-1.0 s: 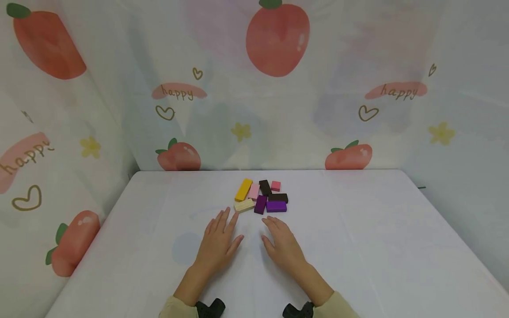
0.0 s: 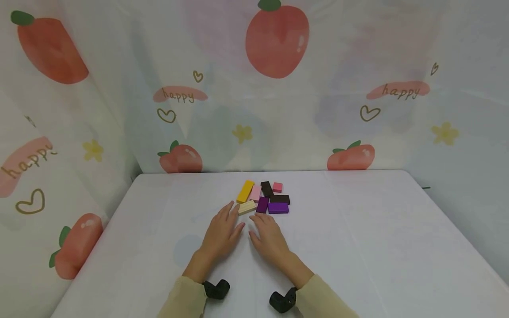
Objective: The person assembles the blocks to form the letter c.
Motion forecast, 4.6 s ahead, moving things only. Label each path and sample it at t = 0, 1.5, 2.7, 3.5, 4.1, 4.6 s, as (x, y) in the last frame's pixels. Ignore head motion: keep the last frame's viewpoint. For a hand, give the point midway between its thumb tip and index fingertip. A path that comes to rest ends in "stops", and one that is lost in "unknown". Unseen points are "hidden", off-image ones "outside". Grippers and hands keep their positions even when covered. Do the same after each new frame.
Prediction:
long yellow block: (246, 192) (246, 191) (243, 193) (241, 200) (239, 207) (240, 211)
natural wood block: (247, 208) (247, 207) (246, 211) (244, 219) (245, 225) (248, 229)
left hand: (251, 214) (251, 195) (250, 201) (249, 208) (248, 218) (248, 222)
right hand: (259, 224) (253, 216) (255, 216) (253, 225) (255, 231) (257, 235)

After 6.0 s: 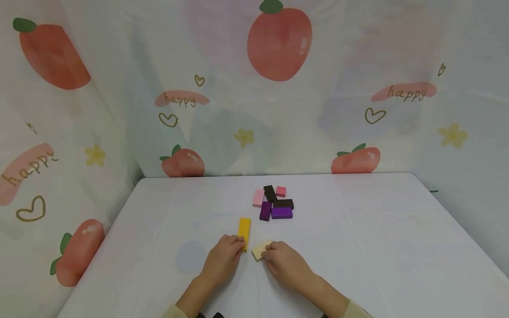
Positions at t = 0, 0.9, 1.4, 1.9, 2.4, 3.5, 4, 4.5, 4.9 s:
long yellow block: (244, 234) (245, 245) (246, 247) (245, 249) stops
natural wood block: (263, 250) (268, 256) (270, 258) (271, 259) (271, 258) (273, 266) (273, 272) (274, 273) (271, 276)
left hand: (254, 246) (256, 258) stops
right hand: (273, 258) (278, 264) (281, 267) (281, 268) (282, 268) (282, 276) (281, 282) (279, 275) (274, 278)

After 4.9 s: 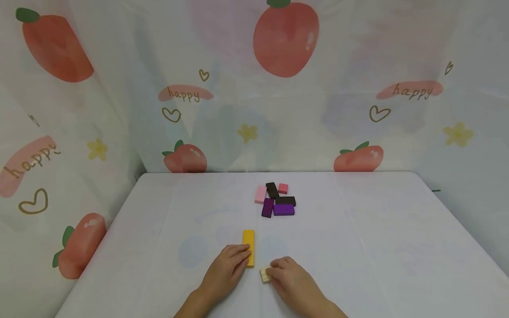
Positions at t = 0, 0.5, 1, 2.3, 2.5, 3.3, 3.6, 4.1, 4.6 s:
natural wood block: (274, 273) (270, 276) (265, 280) (258, 283) stops
right hand: (277, 275) (273, 278) (269, 280) (262, 281) (262, 280) (261, 279) (261, 278) (268, 261) (276, 233)

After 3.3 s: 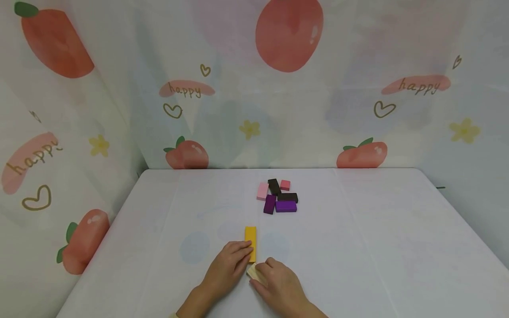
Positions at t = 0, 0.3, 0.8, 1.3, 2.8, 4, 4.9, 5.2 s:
dark purple block: (270, 204) (270, 204) (270, 204) (270, 204) (270, 205) (267, 208) (265, 211) (263, 212)
right hand: (263, 276) (263, 275) (270, 259) (278, 231) (279, 207) (276, 210) (273, 213) (272, 215)

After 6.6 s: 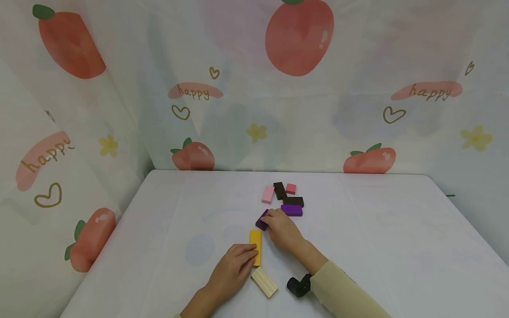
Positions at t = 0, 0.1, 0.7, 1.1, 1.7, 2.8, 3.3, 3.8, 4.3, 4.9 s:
right hand: (273, 222) (272, 222) (271, 223) (271, 224) (271, 224) (271, 224) (275, 221) (280, 218) (287, 216) (296, 213)

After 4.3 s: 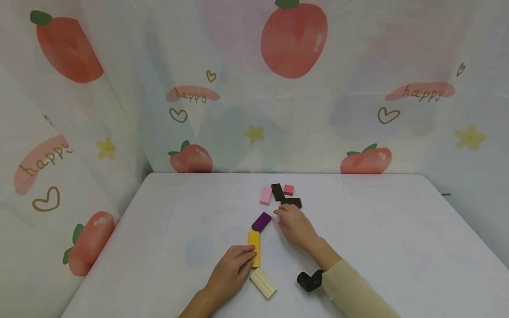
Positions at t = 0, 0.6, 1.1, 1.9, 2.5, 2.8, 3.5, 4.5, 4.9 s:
bright violet block: (289, 211) (288, 211) (288, 212) (290, 214) (290, 217) (291, 219) (291, 224) (295, 235) (295, 237)
right hand: (285, 217) (293, 214) (294, 212) (295, 215) (296, 219) (296, 220) (296, 226) (299, 237) (300, 239)

